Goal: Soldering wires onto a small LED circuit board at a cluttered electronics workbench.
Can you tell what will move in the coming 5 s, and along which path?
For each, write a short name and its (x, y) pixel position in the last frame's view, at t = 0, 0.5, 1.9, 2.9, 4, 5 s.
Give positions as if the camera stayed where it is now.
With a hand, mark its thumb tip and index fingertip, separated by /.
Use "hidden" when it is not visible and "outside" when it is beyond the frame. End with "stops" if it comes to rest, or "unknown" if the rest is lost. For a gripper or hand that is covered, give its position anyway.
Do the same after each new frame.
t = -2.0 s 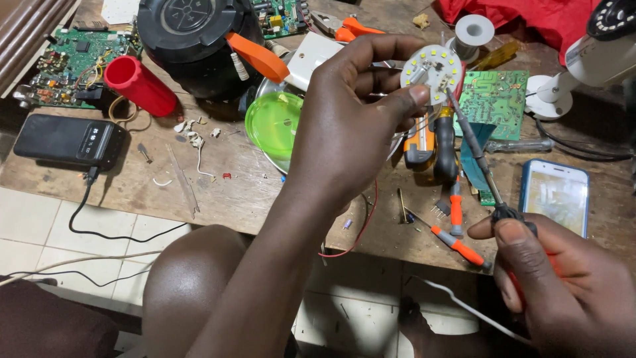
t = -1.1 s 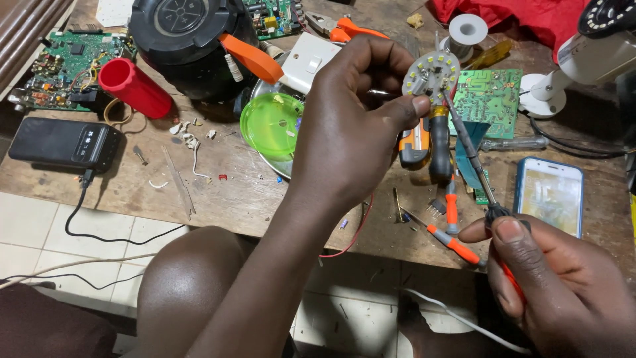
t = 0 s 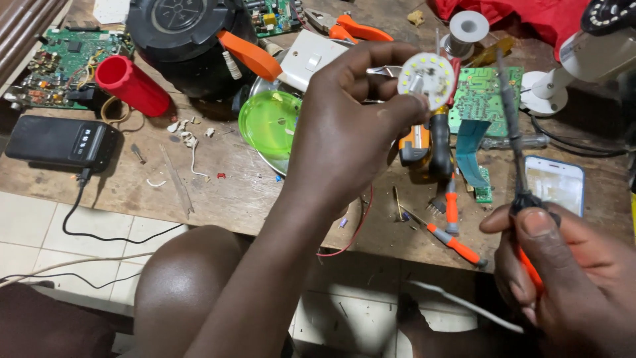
round white LED circuit board with white wires: (426, 81) (486, 177) (497, 202) (484, 214) (473, 162) (466, 137)
soldering iron with glowing red handle: (526, 206) (587, 207) (624, 191) outside (635, 187) (628, 194)
left hand: (420, 106)/(422, 61) (475, 177)/(498, 149) (488, 195)/(506, 180) (493, 182)/(484, 201) (463, 128)/(470, 138) (454, 111)/(467, 109)
right hand: (522, 213)/(480, 229) (507, 205)/(535, 203) (529, 201)/(567, 208) (569, 188)/(606, 197) (573, 207)/(612, 230) (552, 233)/(598, 235)

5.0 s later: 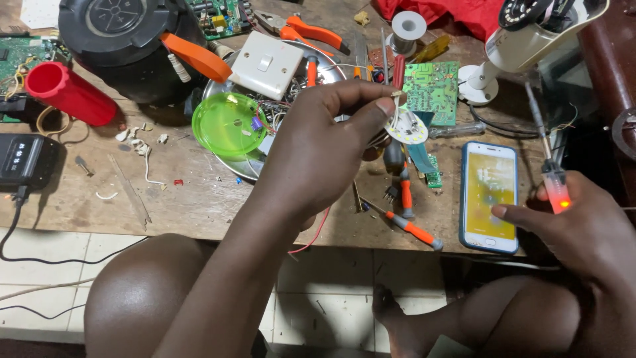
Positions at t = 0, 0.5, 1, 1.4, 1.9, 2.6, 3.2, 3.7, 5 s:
soldering iron with glowing red handle: (553, 170) (569, 164) (564, 170) (562, 169) (560, 174) (550, 183) (548, 183) (547, 185) (539, 182)
left hand: (392, 103)/(405, 101) (397, 96)/(401, 100) (391, 96)/(396, 98) (397, 108)/(396, 119) (397, 131)/(403, 132) (393, 125)/(404, 120) (391, 123)/(400, 124) stops
right hand: (495, 211)/(533, 209) (513, 195)/(552, 199) (513, 201)/(544, 209) (513, 198)/(543, 211) (513, 204)/(541, 212) (508, 245)/(520, 208) (506, 245)/(516, 207) (505, 246)/(511, 203) (496, 231)/(534, 224)

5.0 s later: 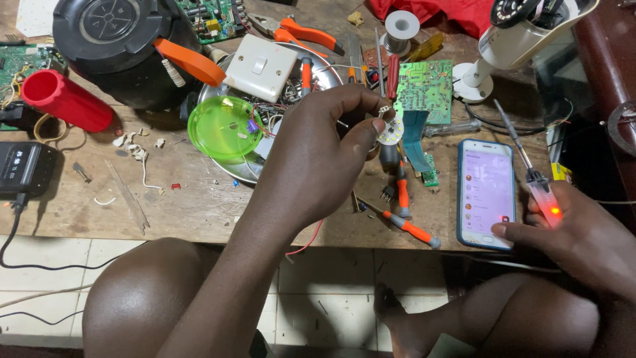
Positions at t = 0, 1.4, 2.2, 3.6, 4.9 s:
round white LED circuit board with white wires: (389, 129) (389, 130) (388, 130) (387, 130) (402, 129)
soldering iron with glowing red handle: (534, 178) (526, 172) (545, 155) (538, 155) (618, 148)
left hand: (378, 123)/(389, 125) (377, 123)/(386, 128) (375, 123)/(381, 134) (376, 123)/(382, 131) (394, 131)/(401, 123)
right hand: (493, 228)/(530, 220) (483, 213)/(512, 203) (505, 181)/(539, 196) (524, 191)/(504, 178) (526, 167)/(548, 175)

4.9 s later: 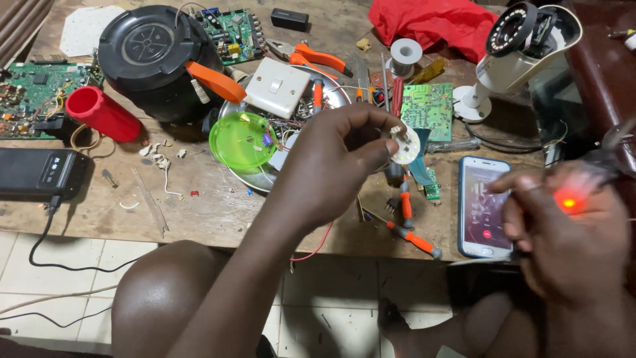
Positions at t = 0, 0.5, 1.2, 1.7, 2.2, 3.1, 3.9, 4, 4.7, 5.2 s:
round white LED circuit board with white wires: (403, 144) (421, 190) (429, 183) (428, 188) (453, 184) (473, 190) (488, 180) (488, 180) (480, 181) (477, 183)
soldering iron with glowing red handle: (599, 165) (497, 188) (529, 177) (549, 172) (570, 172) (597, 173) (607, 171) stops
left hand: (396, 146)/(402, 138) (409, 192)/(421, 171) (415, 176)/(415, 187) (353, 199)/(359, 195) (303, 203)/(310, 198) (354, 224)/(354, 219) (421, 185)/(423, 185) (421, 185)/(423, 184) (413, 179)/(410, 172) (404, 179)/(401, 172)
right hand: (519, 181)/(538, 188) (429, 196)/(458, 197) (447, 184)/(483, 209) (460, 182)/(497, 200) (481, 177)/(516, 195) (504, 173)/(536, 192) (513, 169)/(546, 191) (513, 170)/(546, 192) (511, 172)/(548, 193) (509, 173)/(543, 195)

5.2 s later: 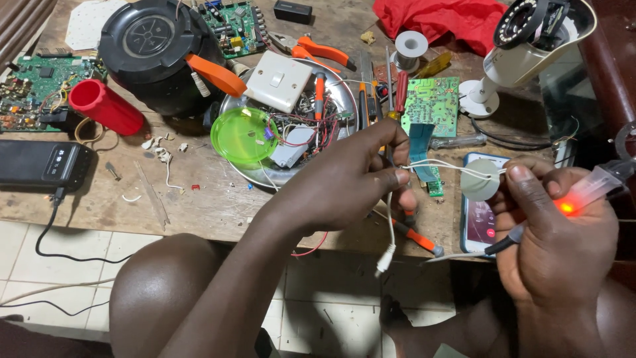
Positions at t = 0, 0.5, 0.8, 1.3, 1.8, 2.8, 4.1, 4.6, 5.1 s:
round white LED circuit board with white wires: (480, 180) (473, 183) (461, 186) (441, 185) (439, 182) (357, 81) outside outside (314, 58)
soldering iron with glowing red handle: (616, 172) (607, 171) (591, 171) (574, 184) (585, 184) (561, 165) (453, 172) (451, 174) (458, 173)
left hand: (404, 175)/(401, 168) (388, 184)/(389, 181) (392, 195)/(396, 184) (450, 194)/(425, 203) (436, 193)/(434, 179) (352, 101)/(358, 60) outside (198, 25)/outside (317, 74)/(312, 48)
right hand: (515, 171)/(549, 194) (505, 170)/(540, 195) (490, 173)/(528, 196) (464, 182)/(510, 208) (461, 184)/(514, 206) (470, 181)/(508, 207) (437, 190)/(425, 212) (431, 189)/(420, 213) (439, 191)/(429, 203)

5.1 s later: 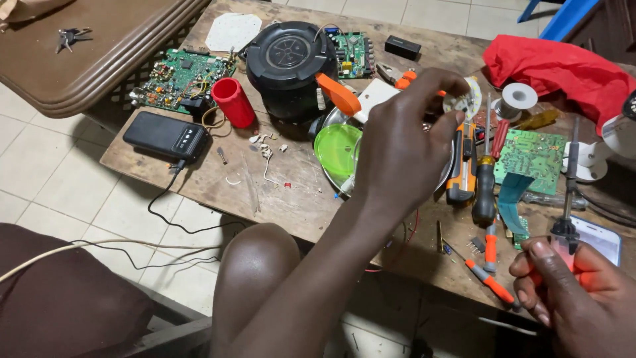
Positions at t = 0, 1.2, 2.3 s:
round white LED circuit board with white wires: (463, 100) (443, 124) (445, 147)
soldering iron with glowing red handle: (563, 232) (594, 234) outside
left hand: (458, 113)/(462, 91) (433, 126)/(455, 104) (305, 86)/(305, 78)
right hand: (538, 244)/(522, 254) (569, 246)/(556, 266) (564, 275)/(619, 294)

